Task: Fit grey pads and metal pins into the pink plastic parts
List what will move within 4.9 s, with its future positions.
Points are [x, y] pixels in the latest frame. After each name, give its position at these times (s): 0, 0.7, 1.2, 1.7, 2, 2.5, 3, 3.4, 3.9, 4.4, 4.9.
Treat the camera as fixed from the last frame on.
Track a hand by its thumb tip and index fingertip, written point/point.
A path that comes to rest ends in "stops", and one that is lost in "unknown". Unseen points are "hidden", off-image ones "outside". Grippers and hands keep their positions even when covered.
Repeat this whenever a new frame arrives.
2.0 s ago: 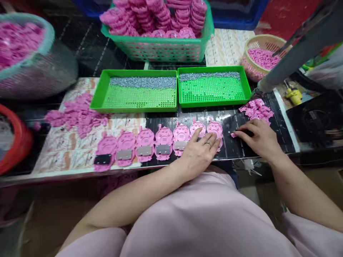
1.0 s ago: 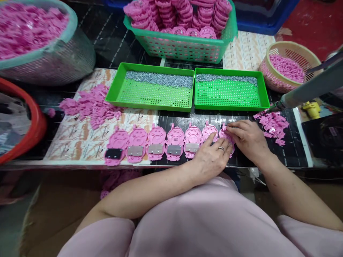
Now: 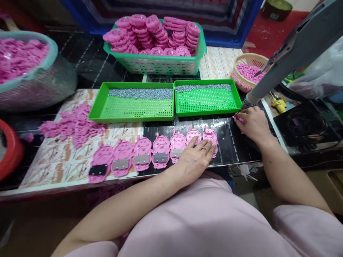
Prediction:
small pink plastic clip: [241, 121] [228, 141] [228, 134] [193, 136] stops
left hand: [210, 155]/[214, 147] [200, 152]/[204, 146] [193, 156]/[198, 148] [194, 155]/[198, 148] [195, 156]/[198, 148] [194, 155]/[198, 148] [194, 155]/[198, 148] [195, 154]/[198, 147] [193, 154]/[198, 148] [181, 154]/[185, 148] [177, 159]/[181, 151]
right hand: [234, 118]/[235, 116] [229, 140]/[227, 138] [234, 138]/[231, 134] [198, 135]/[195, 134] [197, 135]/[195, 134] [198, 133]/[198, 134] [196, 135]/[195, 135] [192, 136]/[196, 134] [238, 130]/[238, 127] [228, 135]/[226, 126] [232, 140]/[225, 136]

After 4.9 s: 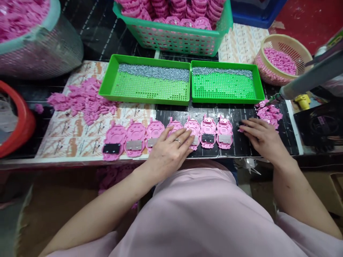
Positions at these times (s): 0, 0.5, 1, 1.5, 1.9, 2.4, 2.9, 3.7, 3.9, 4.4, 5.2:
small pink plastic clip: [241, 129] [197, 126] [192, 124] stops
small pink plastic clip: hidden hidden hidden hidden [269, 126] [240, 128] [194, 148] [178, 147] [181, 128] [178, 125] [182, 126]
left hand: [191, 146]/[195, 138] [192, 147]/[196, 138] [194, 148]/[196, 139] [194, 147]/[197, 139] [194, 146]/[196, 138] [187, 143]/[194, 140] [191, 159]/[195, 153] [171, 151]/[174, 167] [170, 153]/[177, 146] [177, 152]/[178, 144] [176, 142]/[175, 131]
right hand: [248, 133]/[241, 128] [202, 127]/[200, 125] [193, 127]/[196, 126] [221, 123]/[218, 117] [268, 128]/[268, 122] [244, 129]/[240, 123] [193, 149]/[184, 148] [185, 154]/[172, 151] [182, 136]/[176, 133] [178, 129]/[178, 128] [201, 123]/[200, 118]

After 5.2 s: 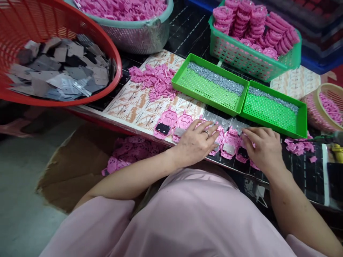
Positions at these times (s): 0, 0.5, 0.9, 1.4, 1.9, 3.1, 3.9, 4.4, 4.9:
small pink plastic clip: hidden hidden hidden [168, 84] [172, 99] [200, 125] stops
small pink plastic clip: hidden hidden hidden hidden hidden hidden [165, 85] [183, 103] [190, 117]
left hand: [217, 143]/[219, 133] [223, 145]/[220, 132] [167, 115]/[168, 109] [149, 119]/[154, 114] [171, 104]/[177, 113] [197, 147]/[200, 138] [164, 89]/[167, 90] [185, 100]/[185, 106] [190, 114]/[192, 119]
right hand: [242, 135]/[241, 130] [233, 139]/[235, 135] [226, 117]/[226, 112] [169, 89]/[167, 87] [173, 104]/[171, 91] [203, 128]/[204, 124] [203, 114]/[200, 111] [186, 110]/[183, 95] [195, 119]/[191, 120]

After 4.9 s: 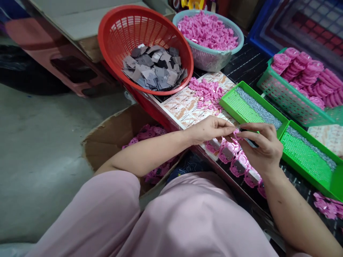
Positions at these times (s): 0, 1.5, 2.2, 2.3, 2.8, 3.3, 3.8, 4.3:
small pink plastic clip: [236, 133] [220, 133] [222, 133] [222, 133] [222, 133] [222, 133] [222, 133] hidden
small pink plastic clip: hidden hidden hidden hidden [207, 99] [207, 102] [215, 112] [210, 124]
left hand: [240, 132]/[236, 135] [212, 151]/[216, 142] [201, 114]/[199, 114] [199, 111]/[196, 107] [201, 105]/[202, 103] [204, 104]/[203, 110] [216, 114]/[216, 120] [201, 143]/[204, 135]
right hand: [238, 136]/[237, 136] [222, 135]/[224, 132] [224, 119]/[223, 118] [222, 117]/[222, 117] [211, 98]/[208, 98] [210, 103]/[209, 101] [219, 121]/[216, 115] [212, 124]/[214, 124]

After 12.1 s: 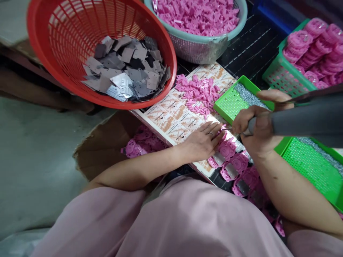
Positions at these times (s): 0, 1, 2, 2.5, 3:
grey electric screwdriver: [300, 121] [321, 122] outside [332, 105] hidden
left hand: [218, 145]/[224, 133] [217, 143]/[222, 131] [222, 150]/[225, 133] [231, 165]/[231, 147] [233, 163]/[233, 147]
right hand: [263, 116]/[273, 96] outside/[329, 70] outside [301, 94]/[296, 90] unknown

